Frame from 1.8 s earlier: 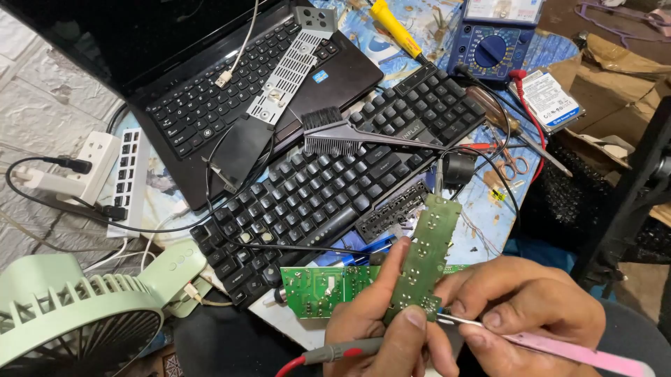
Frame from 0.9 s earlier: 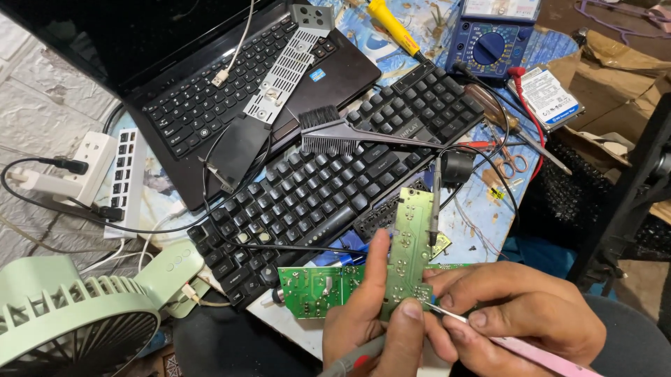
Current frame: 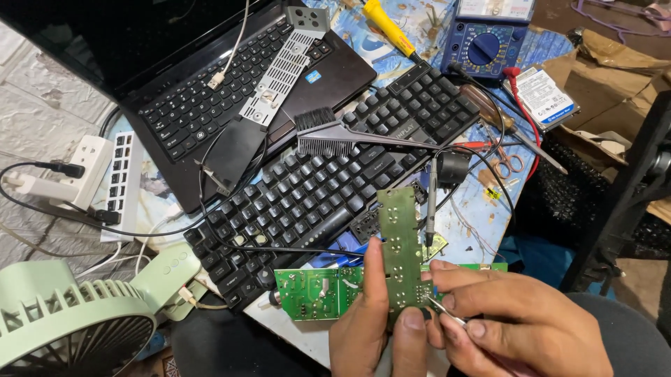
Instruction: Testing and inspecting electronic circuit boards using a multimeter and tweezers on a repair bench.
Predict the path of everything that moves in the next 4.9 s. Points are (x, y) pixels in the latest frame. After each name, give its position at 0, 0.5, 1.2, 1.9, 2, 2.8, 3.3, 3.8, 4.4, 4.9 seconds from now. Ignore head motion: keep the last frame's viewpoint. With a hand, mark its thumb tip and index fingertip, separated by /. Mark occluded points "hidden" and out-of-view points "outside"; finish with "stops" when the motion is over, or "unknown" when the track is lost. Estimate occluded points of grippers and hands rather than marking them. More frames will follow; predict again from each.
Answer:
narrow olive-green circuit board: (403, 254) (402, 256) (403, 258) (406, 258) (406, 259) (412, 260) (412, 262) (414, 263) (412, 261) (410, 257)
pink tweezers: (498, 356) (497, 355) (506, 359) (508, 360) (509, 361) (512, 362) (517, 364) (530, 361) (501, 360) (480, 350)
left hand: (410, 308)/(374, 243) (419, 313)/(374, 245) (417, 311)/(381, 244) (418, 312)/(382, 245) (415, 313)/(382, 244) (416, 315)/(388, 248) (417, 317)/(392, 248) (419, 315)/(398, 243) (416, 312)/(392, 245) (415, 307)/(390, 239)
right hand: (451, 332)/(466, 324) (452, 338)/(469, 327) (463, 340)/(481, 326) (462, 334)/(481, 326) (462, 337)/(480, 326) (464, 336)/(479, 326) (464, 336)/(481, 330) (471, 342)/(486, 333) (456, 341)/(471, 330) (453, 342)/(444, 306)

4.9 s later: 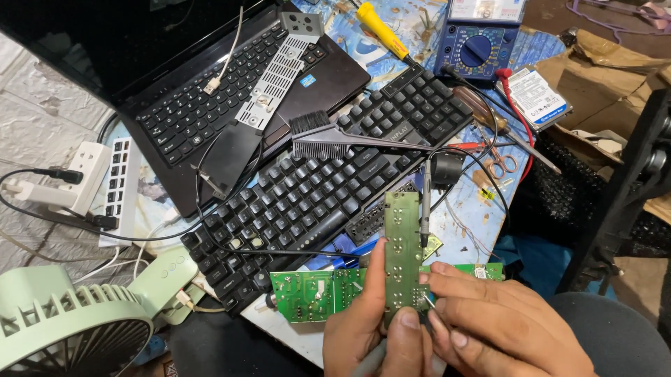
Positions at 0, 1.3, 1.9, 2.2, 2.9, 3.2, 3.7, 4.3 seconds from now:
narrow olive-green circuit board: (403, 258) (414, 264) stops
pink tweezers: (472, 349) (489, 357) (500, 364) (498, 362) (512, 366) (512, 367) (520, 366) (519, 367)
left hand: (408, 307)/(383, 240) (413, 316)/(394, 246) (415, 316)/(395, 249) (416, 315)/(398, 249) (416, 321)/(394, 249) (415, 318)/(391, 248) (417, 323)/(396, 249) (418, 323)/(398, 248)
right hand: (445, 342)/(436, 306) (446, 342)/(469, 342) (458, 340)/(480, 344) (453, 335)/(473, 340) (461, 345)/(486, 340) (455, 335)/(481, 341) (465, 342)/(487, 336) (464, 341)/(484, 338)

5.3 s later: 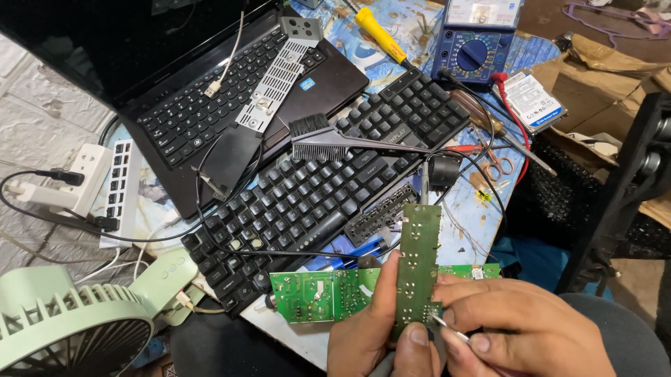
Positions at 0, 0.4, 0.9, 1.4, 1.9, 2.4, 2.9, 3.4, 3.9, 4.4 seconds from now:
narrow olive-green circuit board: (417, 269) (422, 270) (424, 275) (430, 282) (436, 288) (436, 289) (435, 288) (417, 276) (405, 272) (406, 271)
pink tweezers: (498, 361) (540, 356) (543, 357) (550, 353) (557, 339) (558, 338) (555, 336) (545, 361) (531, 355) (533, 346)
gray multimeter probe with red lead: (383, 368) (356, 365) (352, 363) (347, 357) (354, 349) (356, 348) (355, 346) (358, 369) (356, 371) (339, 368)
left hand: (415, 323)/(398, 252) (413, 323)/(406, 248) (411, 328)/(412, 253) (413, 331)/(424, 260) (405, 338)/(430, 265) (408, 338)/(431, 267) (406, 337)/(432, 264) (407, 327)/(403, 253) (402, 326)/(388, 251) (400, 325)/(392, 248)
right hand: (448, 339)/(472, 338) (460, 339)/(492, 337) (458, 341)/(488, 338) (457, 340)/(490, 343) (462, 342)/(493, 342) (461, 345)/(494, 344) (462, 346)/(494, 342) (464, 349)/(492, 345) (451, 343)/(473, 333) (447, 341)/(469, 334)

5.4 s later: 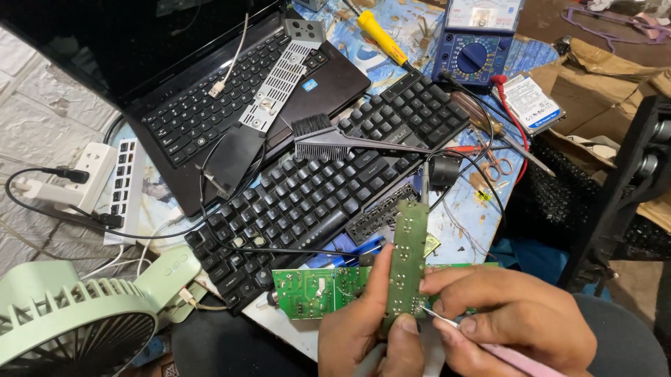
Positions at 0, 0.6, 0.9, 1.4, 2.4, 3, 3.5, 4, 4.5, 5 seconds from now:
narrow olive-green circuit board: (407, 265) (411, 269) (411, 269) (412, 269) (406, 265) (408, 268) (414, 267) (418, 272) (423, 276) (425, 277)
pink tweezers: (514, 358) (533, 339) (530, 332) (531, 333) (514, 356) (535, 310) (516, 295) (509, 294) (514, 291) (515, 292)
gray multimeter probe with red lead: (369, 362) (369, 366) (364, 364) (358, 365) (367, 362) (348, 362) (348, 350) (349, 350) (354, 350) (357, 347)
left hand: (407, 316)/(390, 244) (407, 323)/(391, 247) (406, 324)/(398, 248) (407, 322)/(399, 250) (409, 314)/(389, 244) (403, 320)/(394, 244) (402, 323)/(405, 244) (399, 324)/(409, 248) (403, 327)/(417, 253) (405, 329)/(419, 255)
right hand: (451, 340)/(467, 332) (451, 334)/(473, 325) (453, 333)/(475, 324) (453, 332)/(477, 324) (450, 332)/(470, 331) (464, 309)/(481, 304) (451, 302)/(475, 299) (442, 308)/(469, 302) (446, 310)/(472, 303) (444, 313)/(471, 305)

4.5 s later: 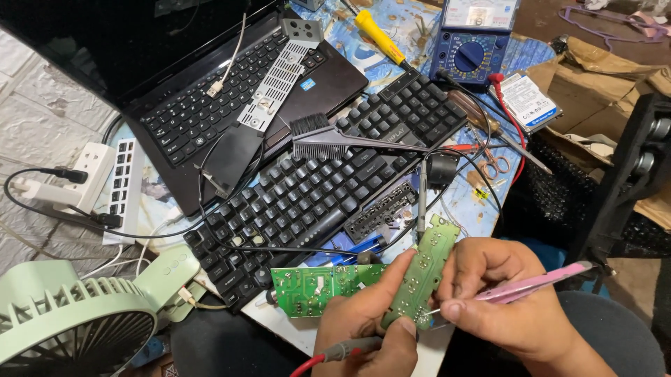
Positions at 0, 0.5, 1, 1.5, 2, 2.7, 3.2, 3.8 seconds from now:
narrow olive-green circuit board: (421, 274) (423, 275) (420, 272) (420, 272) (419, 272) (401, 257) stops
pink tweezers: (512, 289) (512, 289) (515, 298) (515, 296) (517, 300) (524, 324) (506, 304) (506, 302)
gray multimeter probe with red lead: (353, 349) (356, 346) (357, 348) (357, 344) (356, 345) (369, 358) (371, 360) (376, 360)
left hand: (402, 326)/(415, 251) (403, 327)/(417, 254) (403, 323)/(412, 247) (401, 322)/(411, 247) (401, 322)/(411, 247) (408, 308)/(387, 237) (402, 306)/(361, 234) (404, 307)/(361, 233)
right hand: (444, 308)/(470, 301) (442, 311)/(469, 303) (439, 313)/(466, 310) (439, 312)/(468, 310) (437, 314)/(466, 314) (450, 313)/(475, 312) (447, 294)/(465, 296) (441, 296)/(462, 296)

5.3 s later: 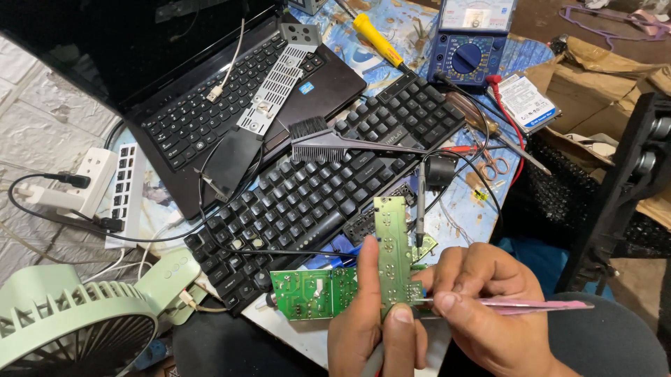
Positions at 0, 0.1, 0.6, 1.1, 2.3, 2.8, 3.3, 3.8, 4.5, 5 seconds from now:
pink tweezers: (503, 305) (505, 306) (511, 309) (519, 317) (519, 322) (511, 349) (516, 348) (516, 348) (525, 347) (525, 349)
left hand: (399, 306)/(372, 239) (398, 305)/(372, 240) (401, 309)/(370, 242) (403, 310)/(371, 242) (400, 312)/(373, 245) (402, 313)/(374, 247) (403, 315)/(375, 251) stops
right hand: (443, 297)/(464, 299) (444, 299)/(465, 301) (445, 299)/(467, 301) (448, 302)/(468, 305) (447, 308)/(469, 309) (441, 322)/(464, 327) (450, 324)/(474, 324) (445, 322)/(470, 322) (452, 322)/(474, 324) (448, 326)/(470, 326)

